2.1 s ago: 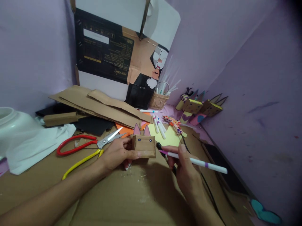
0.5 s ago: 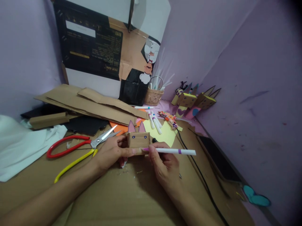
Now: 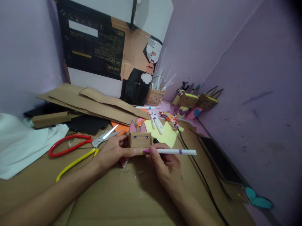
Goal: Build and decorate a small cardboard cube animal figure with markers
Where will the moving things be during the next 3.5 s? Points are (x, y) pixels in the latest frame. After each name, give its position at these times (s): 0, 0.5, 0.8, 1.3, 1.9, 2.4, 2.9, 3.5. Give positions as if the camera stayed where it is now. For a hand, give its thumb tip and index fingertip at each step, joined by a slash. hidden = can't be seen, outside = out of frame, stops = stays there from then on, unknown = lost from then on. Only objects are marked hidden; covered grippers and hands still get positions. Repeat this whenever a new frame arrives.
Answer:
cardboard cube animal head with pink ears: (140, 143) (140, 142) (140, 142) (137, 138) (137, 135) stops
white marker with purple tip and band: (170, 152) (170, 151) (169, 151) (185, 145) (178, 145) (171, 150) (177, 149) (172, 157)
white cap of the purple marker: (126, 164) (126, 164) (126, 164) (126, 164) (133, 158) (139, 159) (136, 159) (141, 159)
left hand: (140, 151)/(138, 142) (141, 151)/(139, 142) (140, 151)/(139, 141) (138, 148)/(136, 135) (132, 160)/(129, 165) (138, 159)/(134, 165) (139, 156)/(136, 156) (146, 160)/(136, 157)
right hand: (151, 149)/(148, 151) (152, 148)/(148, 150) (151, 148)/(147, 150) (168, 139)/(163, 143) (164, 141)/(162, 147) (155, 150)/(155, 155) (161, 147)/(161, 153) (152, 155)/(154, 158)

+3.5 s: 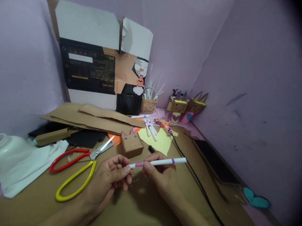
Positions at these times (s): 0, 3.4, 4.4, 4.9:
white dual-tip marker with pink and teal ends: hidden (151, 136) (176, 143) (151, 148)
white cap of the pink marker tip: hidden (137, 143) (119, 155) (123, 198)
right hand: (142, 162)/(145, 165) (163, 117)/(168, 130) (162, 141)/(163, 147) (144, 145)/(143, 138)

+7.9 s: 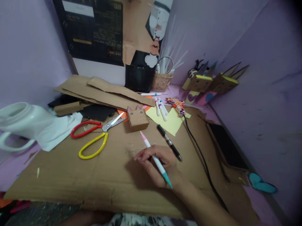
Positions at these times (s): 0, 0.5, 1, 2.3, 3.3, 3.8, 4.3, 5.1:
cardboard cube animal head with pink ears: (137, 119) (137, 119) (140, 121) (146, 128) (146, 129) (146, 129) (146, 128) (151, 128)
white dual-tip marker with pink and teal ends: (157, 160) (173, 138) (159, 133) (175, 135) (170, 137) (170, 137) (172, 136) (173, 130)
white cap of the pink marker tip: hidden (126, 102) hidden hidden hidden hidden hidden (140, 106)
right hand: (142, 161)/(141, 165) (157, 131)/(161, 134) (149, 137)/(153, 128) (161, 132)/(160, 137) (155, 134)/(154, 137) (156, 132)/(155, 136) (158, 132)/(158, 137) (164, 125)/(163, 132)

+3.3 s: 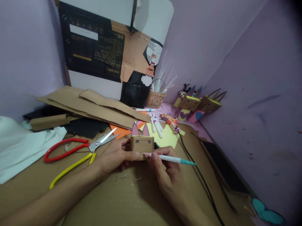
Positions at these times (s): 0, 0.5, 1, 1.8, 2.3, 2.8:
cardboard cube animal head with pink ears: (143, 148) (142, 148) (143, 147) (149, 147) (149, 146) (146, 146)
white dual-tip marker with pink and teal ends: (170, 159) (171, 158) (173, 157) (173, 151) (171, 153) (170, 153)
left hand: (142, 154)/(140, 145) (143, 154)/(140, 146) (143, 154)/(140, 145) (143, 147)/(141, 148) (140, 144)/(137, 152) (136, 122)/(133, 125)
right hand: (153, 155)/(153, 158) (155, 153)/(154, 157) (157, 152)/(157, 158) (164, 144)/(163, 152) (165, 145)/(162, 153) (160, 149)/(162, 158)

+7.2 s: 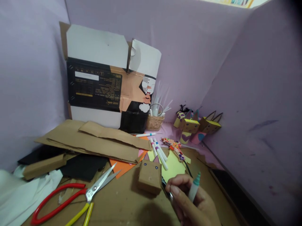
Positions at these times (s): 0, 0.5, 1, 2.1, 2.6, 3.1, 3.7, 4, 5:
white dual-tip marker with pink and teal ends: (193, 193) (185, 199) (167, 197) (174, 204) (172, 201) (169, 205) (164, 222) (152, 214) (150, 212)
white cap of the teal marker tip: hidden hidden hidden (137, 223) (138, 225) outside (138, 215) (127, 193) (129, 194)
right hand: (172, 185)/(170, 185) (162, 191)/(163, 192) (165, 188)/(157, 186) (178, 208)/(166, 196) (173, 210)/(165, 195) (171, 209)/(164, 201) (169, 220)/(158, 219) (157, 215)/(147, 216) (151, 212)/(147, 213)

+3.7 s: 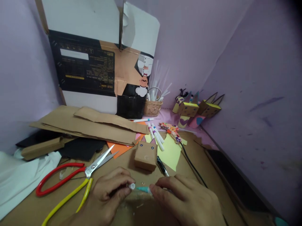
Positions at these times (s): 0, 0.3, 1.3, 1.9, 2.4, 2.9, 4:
white dual-tip marker with pink and teal ends: (156, 191) (146, 186) (145, 185) (144, 183) (146, 186) (144, 184) (153, 177)
white cap of the teal marker tip: (132, 186) (123, 169) (124, 170) (124, 171) (124, 171) (125, 170) (127, 174)
left hand: (129, 185)/(135, 190) (122, 172)/(125, 171) (122, 174)/(126, 174) (123, 174)/(126, 173) (123, 173)/(126, 173) (123, 174)/(127, 174) (124, 176)/(129, 178)
right hand: (160, 189)/(150, 188) (150, 186)/(141, 188) (146, 184)/(142, 185) (142, 181)/(142, 184) (143, 186)/(142, 187) (143, 183)/(142, 188) (153, 175)/(152, 179)

